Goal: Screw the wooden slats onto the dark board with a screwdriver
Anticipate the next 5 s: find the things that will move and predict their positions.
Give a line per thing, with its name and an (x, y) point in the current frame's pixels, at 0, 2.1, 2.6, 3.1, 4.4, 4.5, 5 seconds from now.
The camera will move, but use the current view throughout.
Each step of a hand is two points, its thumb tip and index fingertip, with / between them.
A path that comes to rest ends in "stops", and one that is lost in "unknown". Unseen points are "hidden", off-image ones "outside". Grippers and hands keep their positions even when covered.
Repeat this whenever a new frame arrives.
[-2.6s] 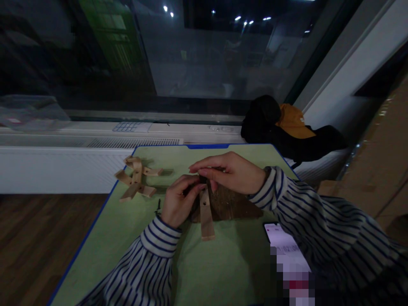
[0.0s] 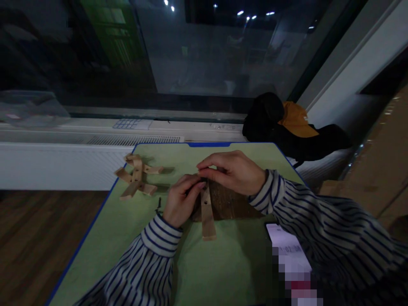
left hand: (202, 183)/(205, 179) (202, 207)/(200, 209) (199, 206)/(200, 210) stops
right hand: (201, 173)/(197, 169) (213, 171)/(199, 174) (212, 178)/(198, 176) (210, 174)/(208, 188) unknown

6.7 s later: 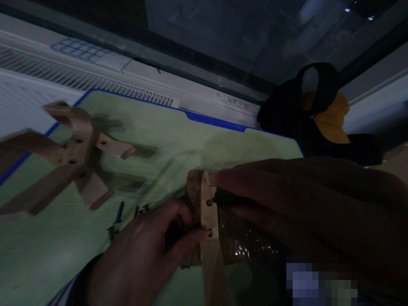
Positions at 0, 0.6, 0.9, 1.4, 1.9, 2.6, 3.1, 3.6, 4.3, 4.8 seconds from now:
black-handled screwdriver: (227, 199) (233, 209) (232, 207) (230, 207) (231, 211) (235, 206) hidden hidden (240, 201) hidden

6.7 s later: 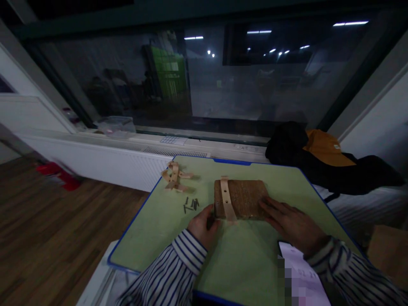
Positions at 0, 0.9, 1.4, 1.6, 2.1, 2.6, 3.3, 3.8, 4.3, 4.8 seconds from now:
dark wooden board: (241, 199) (240, 198) (237, 198) (238, 199) (247, 208) stops
curved light wooden slat: (227, 202) (227, 202) (230, 206) (230, 207) (232, 214) stops
black screw: hidden hidden hidden hidden (205, 202) (230, 186) hidden hidden (227, 198) (228, 204)
left hand: (214, 221)/(212, 206) (197, 201)/(197, 201) (196, 200)/(198, 200) (197, 203)/(198, 203) (201, 203)/(203, 205) (238, 187)/(236, 191) (216, 203)/(219, 203) (218, 221)/(226, 209) (224, 215)/(234, 214) (223, 213)/(233, 211)
right hand: (268, 216)/(259, 204) (267, 221)/(253, 207) (267, 217)/(253, 205) (267, 218)/(253, 206) (270, 218)/(256, 207) (237, 197)/(230, 187) (253, 205)/(245, 201) (250, 203)/(243, 203) (236, 203)/(232, 204) (238, 209)/(232, 215)

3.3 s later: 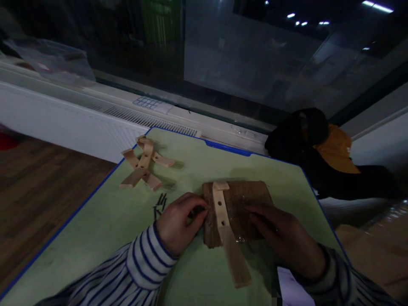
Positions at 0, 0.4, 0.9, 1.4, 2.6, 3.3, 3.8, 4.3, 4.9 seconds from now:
left hand: (203, 209)/(207, 208) (204, 241)/(218, 224) (217, 240)/(230, 237) (214, 236)/(230, 234) (217, 230)/(227, 229) (220, 231)/(227, 229) (220, 231)/(226, 228) (217, 237)/(225, 231) (201, 228)/(211, 216)
right hand: (254, 218)/(244, 210) (255, 221)/(244, 217) (235, 218)/(229, 220) (235, 224)/(225, 232) (234, 224)/(227, 226) (228, 225)/(225, 230) (228, 224)/(226, 228) (230, 222)/(222, 220) (335, 259)/(320, 243)

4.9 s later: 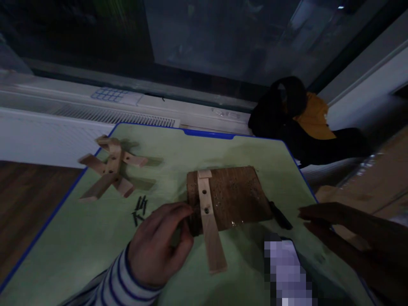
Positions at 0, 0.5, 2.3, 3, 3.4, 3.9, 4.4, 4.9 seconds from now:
black-handled screwdriver: (275, 212) hidden (293, 191) (344, 189) (321, 191) (224, 199) (213, 201) (212, 199)
black screw: (207, 210) (207, 210) (207, 210) (207, 210) (207, 210) (207, 210) (206, 208) (204, 218)
right hand: (316, 228)/(302, 215) (270, 229)/(256, 210) (307, 195)/(302, 186) outside/(361, 171) unknown

